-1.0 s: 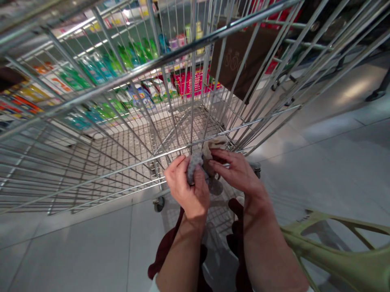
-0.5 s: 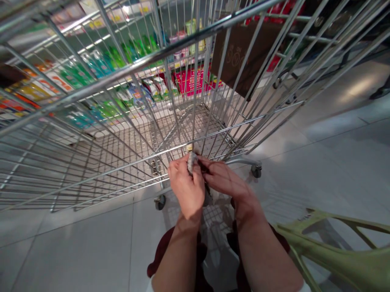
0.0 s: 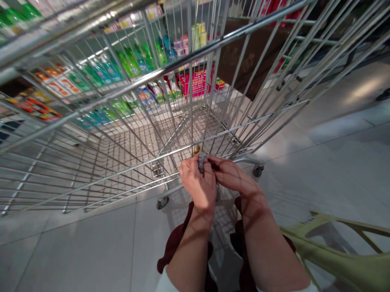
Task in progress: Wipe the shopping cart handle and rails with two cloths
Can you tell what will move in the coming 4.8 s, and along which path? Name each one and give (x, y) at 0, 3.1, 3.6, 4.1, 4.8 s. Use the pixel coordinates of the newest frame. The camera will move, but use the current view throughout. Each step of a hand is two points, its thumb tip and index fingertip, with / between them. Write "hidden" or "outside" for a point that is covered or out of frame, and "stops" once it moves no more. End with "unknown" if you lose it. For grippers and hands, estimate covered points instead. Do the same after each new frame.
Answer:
gray fluffy cloth: (202, 162) (175, 169) (180, 168) (201, 179) (205, 154)
cream cloth: hidden hidden hidden (218, 184) (226, 165)
left hand: (203, 160)/(201, 153) (167, 167)/(168, 159) (166, 160)/(171, 156) (194, 158)/(197, 159) (212, 158)/(209, 152)

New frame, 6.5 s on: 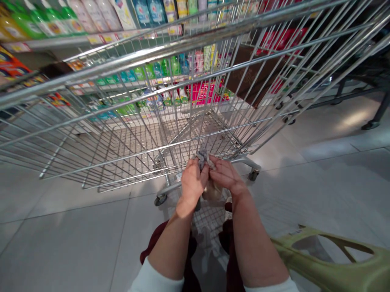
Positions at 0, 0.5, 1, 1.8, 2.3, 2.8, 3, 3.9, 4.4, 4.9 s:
gray fluffy cloth: (202, 159) (198, 152) (196, 156) (188, 162) (187, 159) (178, 167) (178, 167) (171, 166) (158, 162) (156, 162)
cream cloth: (211, 182) (210, 164) (207, 180) (201, 182) (200, 184) (192, 186) (191, 183) (183, 184) (177, 177) (174, 181)
metal wire shopping cart: (188, 122) (188, 122) (188, 122) (188, 122) (188, 122) (184, 118) (184, 119) (172, 120) stops
left hand: (205, 165)/(204, 167) (200, 157)/(200, 156) (198, 162)/(197, 164) (190, 166)/(187, 168) (190, 165)/(188, 165) (182, 167)/(180, 168) (181, 169)/(180, 169) (173, 170)/(172, 172) (162, 166)/(162, 165) (161, 165)/(163, 168)
right hand: (207, 170)/(200, 157) (203, 162)/(199, 146) (201, 167)/(195, 157) (194, 174)/(188, 161) (193, 169)/(189, 158) (187, 175)/(182, 161) (187, 173)/(185, 162) (177, 173)/(176, 167) (173, 172)/(167, 155) (170, 172)/(164, 160)

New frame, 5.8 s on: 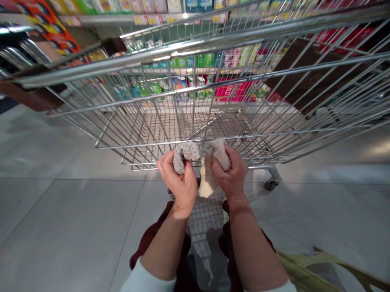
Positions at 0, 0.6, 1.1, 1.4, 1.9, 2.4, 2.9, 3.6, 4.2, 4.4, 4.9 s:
gray fluffy cloth: (185, 154) (196, 164) (187, 154) (187, 155) (201, 156) (201, 162) (194, 156) (197, 156) (200, 151) (199, 158) (190, 153)
cream cloth: (211, 169) (206, 178) (201, 174) (201, 176) (212, 171) (208, 174) (205, 176) (206, 177) (211, 169) (208, 177) (205, 173)
left hand: (187, 160)/(179, 152) (196, 169)/(196, 159) (188, 161)/(188, 152) (189, 162)/(191, 157) (202, 164)/(203, 155) (201, 172)/(201, 157) (196, 163)/(198, 158) (198, 163)/(202, 154) (199, 163)/(197, 143) (200, 166)/(200, 156) (192, 159)/(191, 154)
right hand: (214, 159)/(216, 147) (203, 167)/(200, 156) (197, 165)/(196, 150) (198, 165)/(196, 151) (211, 161)/(208, 148) unknown

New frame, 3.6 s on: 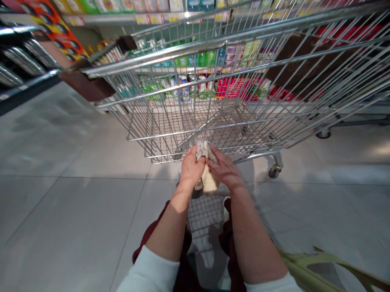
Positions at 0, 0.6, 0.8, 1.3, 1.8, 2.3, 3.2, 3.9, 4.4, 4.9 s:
gray fluffy cloth: (200, 151) (204, 145) (202, 153) (194, 148) (195, 150) (179, 145) (190, 152) (181, 150) (157, 149) (172, 152)
cream cloth: (209, 171) (214, 162) (211, 171) (209, 166) (211, 166) (205, 161) (203, 172) (196, 168) (186, 159) (187, 172)
metal wire shopping cart: (221, 107) (218, 108) (221, 108) (223, 108) (221, 109) (219, 107) (220, 108) (217, 108) (212, 108) (213, 107)
left hand: (202, 158)/(205, 150) (203, 157)/(201, 138) (203, 160)/(203, 151) (196, 153)/(195, 149) (199, 154)/(198, 152) (177, 147)/(171, 147) (193, 157)/(191, 151) (183, 155)/(184, 152) (158, 153)/(147, 145) (172, 157)/(171, 155)
right hand: (207, 160)/(205, 145) (211, 152)/(211, 135) (209, 159)/(207, 145) (206, 156)/(204, 141) (208, 157)/(205, 143) (205, 156)/(202, 140) (199, 162)/(198, 147) (190, 161)/(187, 144) (182, 160)/(182, 142) (180, 164)/(179, 150)

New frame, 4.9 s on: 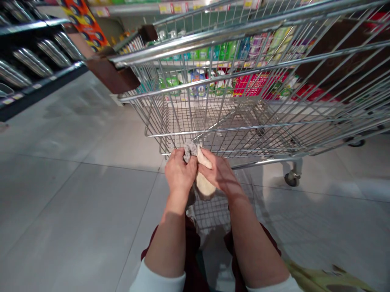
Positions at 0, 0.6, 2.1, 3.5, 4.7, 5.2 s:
gray fluffy cloth: (190, 151) (178, 147) (164, 151) (153, 141) (111, 132) (72, 133)
cream cloth: (205, 174) (195, 172) (181, 173) (375, 50) outside outside
metal wire shopping cart: (239, 105) (232, 107) (226, 106) (267, 103) (309, 173) (344, 186)
left hand: (190, 156)/(188, 154) (182, 154)/(182, 156) (163, 155)/(163, 158) (146, 142)/(147, 136) (54, 81)/(97, 96) (51, 128)/(73, 103)
right hand: (198, 164)/(197, 149) (188, 162)/(187, 146) (175, 168)/(172, 152) outside unknown

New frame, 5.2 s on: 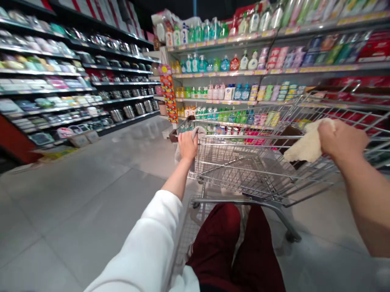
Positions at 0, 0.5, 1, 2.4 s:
gray fluffy cloth: (194, 138) (184, 149) (175, 159) (168, 157)
cream cloth: (308, 144) (301, 147) (301, 145) (299, 145)
metal wire shopping cart: (256, 158) (248, 162) (246, 160) (247, 159)
right hand: (324, 127)/(325, 128) (318, 131)/(321, 129) (320, 128)/(326, 131) (313, 133)/(322, 133)

